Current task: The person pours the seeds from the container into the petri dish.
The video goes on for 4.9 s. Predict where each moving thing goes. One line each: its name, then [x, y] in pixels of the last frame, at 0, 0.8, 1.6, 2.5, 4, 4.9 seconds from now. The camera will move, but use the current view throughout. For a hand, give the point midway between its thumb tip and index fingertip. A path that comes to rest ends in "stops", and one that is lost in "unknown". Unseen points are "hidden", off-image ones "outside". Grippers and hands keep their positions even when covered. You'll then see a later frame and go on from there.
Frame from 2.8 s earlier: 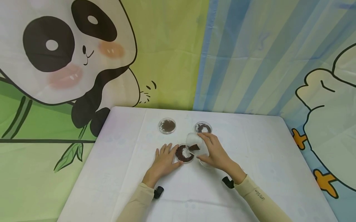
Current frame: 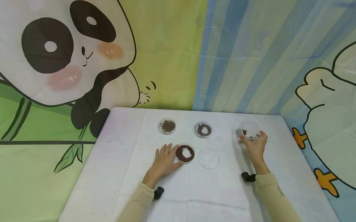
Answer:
right hand: [252, 132] [253, 133] [238, 131] [213, 152] [207, 157] [204, 154]

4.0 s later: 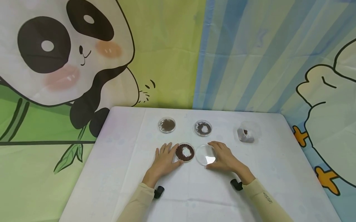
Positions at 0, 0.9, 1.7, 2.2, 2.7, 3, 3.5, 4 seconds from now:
clear petri dish lid: [206, 155] [205, 152] [188, 151] [188, 151] [186, 150] stops
right hand: [207, 156] [204, 153] [192, 151] [185, 149] [183, 150] [182, 151] [180, 152] [179, 152]

